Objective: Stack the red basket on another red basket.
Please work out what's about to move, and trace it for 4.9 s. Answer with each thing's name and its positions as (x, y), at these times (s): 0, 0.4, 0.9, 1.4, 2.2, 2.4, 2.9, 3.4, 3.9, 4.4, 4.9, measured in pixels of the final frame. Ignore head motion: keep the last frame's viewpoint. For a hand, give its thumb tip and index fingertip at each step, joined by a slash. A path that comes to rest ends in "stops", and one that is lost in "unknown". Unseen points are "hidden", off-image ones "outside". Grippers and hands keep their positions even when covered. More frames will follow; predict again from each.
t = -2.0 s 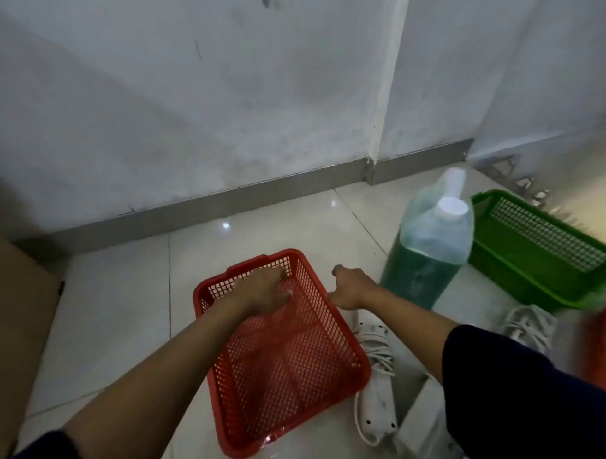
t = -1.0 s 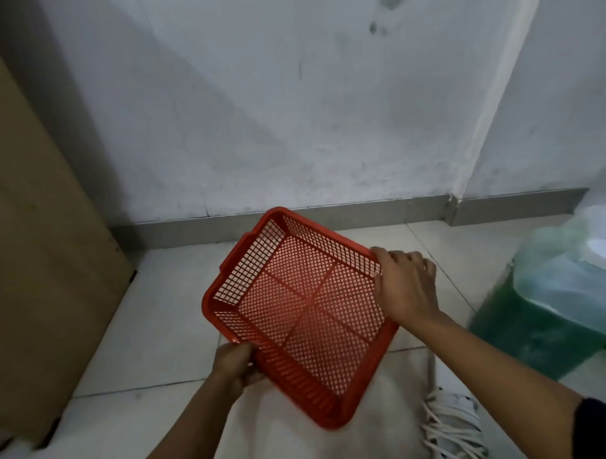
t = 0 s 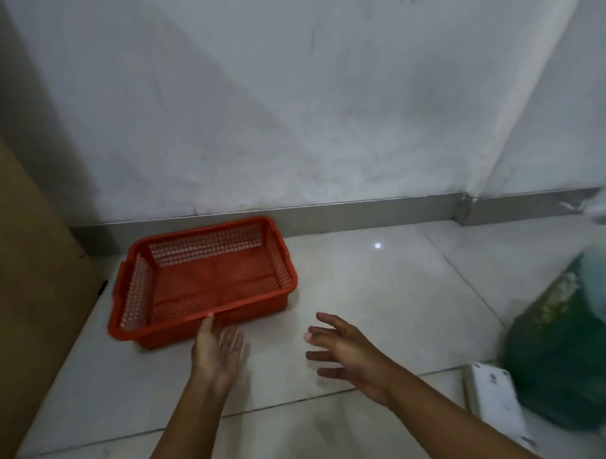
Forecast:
red plastic basket: hidden hidden hidden hidden hidden outside (342, 146) (193, 264) (197, 272) (203, 272) (207, 279)
left hand: (216, 311)/(224, 310) (570, 242)/(585, 251) outside outside outside outside (245, 188)/(268, 193) (127, 286)/(148, 292) (174, 315)/(159, 278) (185, 320)/(174, 305) (224, 330)/(209, 291)
right hand: (304, 334)/(311, 311) outside outside outside outside outside (457, 243)/(472, 220) (283, 276)/(272, 262) (270, 272)/(265, 254) (264, 290)/(266, 283) (286, 310)/(277, 271)

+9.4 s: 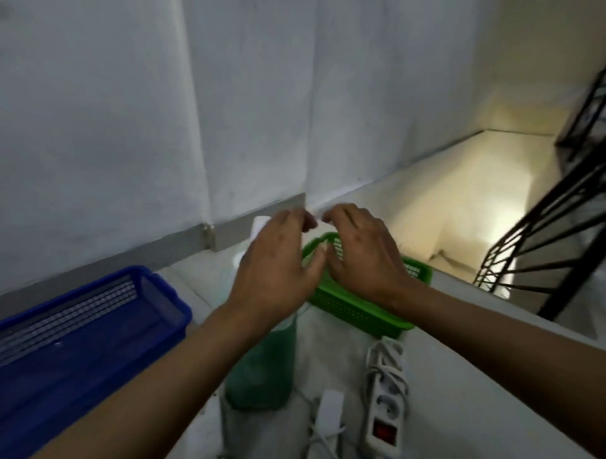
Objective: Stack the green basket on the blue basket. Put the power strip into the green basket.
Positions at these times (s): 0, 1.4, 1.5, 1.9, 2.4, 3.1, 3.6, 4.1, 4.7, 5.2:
green plastic basket: (365, 298) (378, 177) (352, 151) (127, 134) (22, 307) (56, 354) (57, 360) stops
white power strip with coiled cord: (204, 431) (204, 431) (204, 431) (204, 431) (204, 431) (204, 431) (204, 431) (204, 431) outside (104, 356)
left hand: (328, 240)/(320, 217) (348, 225)/(367, 175) (327, 208)/(344, 155) (104, 195)/(95, 176) (24, 339)/(18, 341) (99, 389)/(82, 395) (123, 378)/(112, 356) outside/(175, 423) outside (110, 331)/(98, 322)
right hand: (323, 247)/(321, 218) (421, 244)/(414, 218) (404, 226)/(398, 201) (224, 200)/(205, 177) (118, 296)/(100, 287) (152, 342)/(159, 325) (168, 364)/(158, 341) (250, 454)/(247, 413) outside (89, 411)/(124, 320)

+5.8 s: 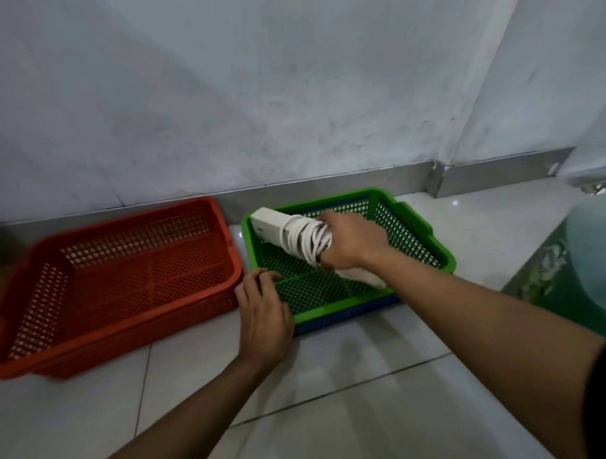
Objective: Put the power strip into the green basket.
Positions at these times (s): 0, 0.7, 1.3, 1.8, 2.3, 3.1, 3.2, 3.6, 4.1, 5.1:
white power strip with coiled cord: (311, 241) (348, 283) (354, 282) stops
long white power strip: outside outside outside outside outside (382, 269) (353, 250) (335, 244) (335, 250) (317, 255)
left hand: (274, 306)/(277, 280) (263, 301)/(273, 280) (417, 315)/(402, 295) outside/(579, 450) outside (369, 285)/(370, 249) (347, 265)/(351, 232) (340, 255)/(342, 229) (370, 252)/(344, 219) outside
right hand: (319, 260)/(318, 220) (366, 279)/(342, 265) (442, 342)/(408, 295) outside outside (423, 298)/(419, 236) (416, 270)/(403, 214) (377, 253)/(376, 214) (377, 271)/(375, 247) outside

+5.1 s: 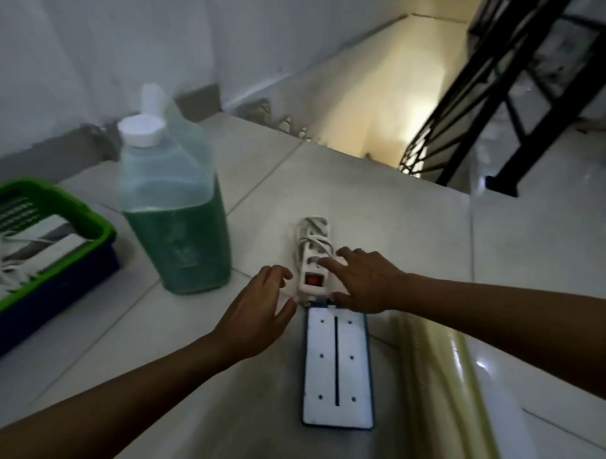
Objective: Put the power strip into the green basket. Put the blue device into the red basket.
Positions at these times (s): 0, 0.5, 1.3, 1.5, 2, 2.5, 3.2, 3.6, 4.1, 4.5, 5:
white power strip with red switch: (314, 256) (314, 256) (314, 256) (314, 247) (297, 208) (62, 265) outside outside outside stops
blue and white flat device: (337, 365) (337, 365) (288, 380) (275, 376) (236, 365) (161, 390) (129, 353) (129, 353) (134, 391) (120, 386) outside
left hand: (301, 294)/(295, 272) (341, 324)/(333, 301) (270, 339)/(265, 344) (253, 343)/(248, 350) (210, 335)/(205, 342) (124, 360)/(121, 365) outside outside (96, 365)/(89, 386) (95, 358)/(86, 369) outside
right hand: (328, 293)/(320, 254) (394, 329)/(432, 281) (309, 296)/(316, 259) (281, 288)/(291, 265) (268, 244)/(270, 228) (114, 354)/(97, 339) outside outside (79, 319)/(77, 288) (105, 342)/(128, 301) outside

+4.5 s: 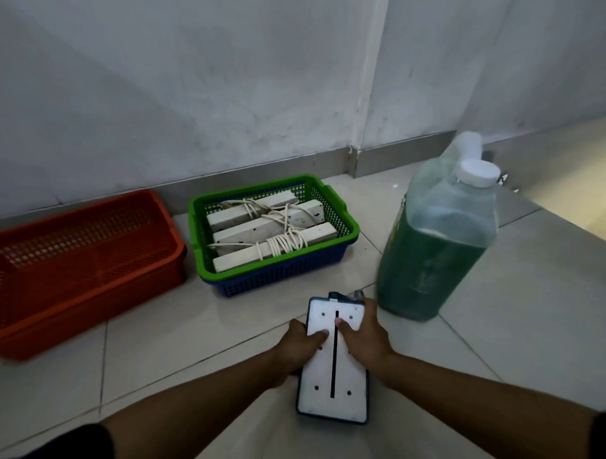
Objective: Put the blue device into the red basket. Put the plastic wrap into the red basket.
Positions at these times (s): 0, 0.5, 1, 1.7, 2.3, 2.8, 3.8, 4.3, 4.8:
blue and white flat device: (335, 358) (197, 269) (99, 266) (121, 286) (99, 291) stops
yellowish roll of plastic wrap: outside outside outside outside outside outside outside (498, 325) (38, 209)
left hand: (329, 325)/(313, 327) (198, 264)/(185, 243) (80, 270)/(89, 240) (135, 270)/(121, 269) (225, 259)/(217, 257) (584, 387)/(570, 381) (538, 408)/(511, 371) (394, 346)/(369, 245) (106, 187)/(102, 181)
right hand: (337, 317)/(357, 294) (204, 227)/(224, 214) (144, 305)/(139, 261) (163, 310)/(143, 270) (275, 315)/(256, 279) (578, 421)/(580, 369) (521, 374)/(557, 301) (371, 338)/(404, 236) (176, 281)/(190, 187)

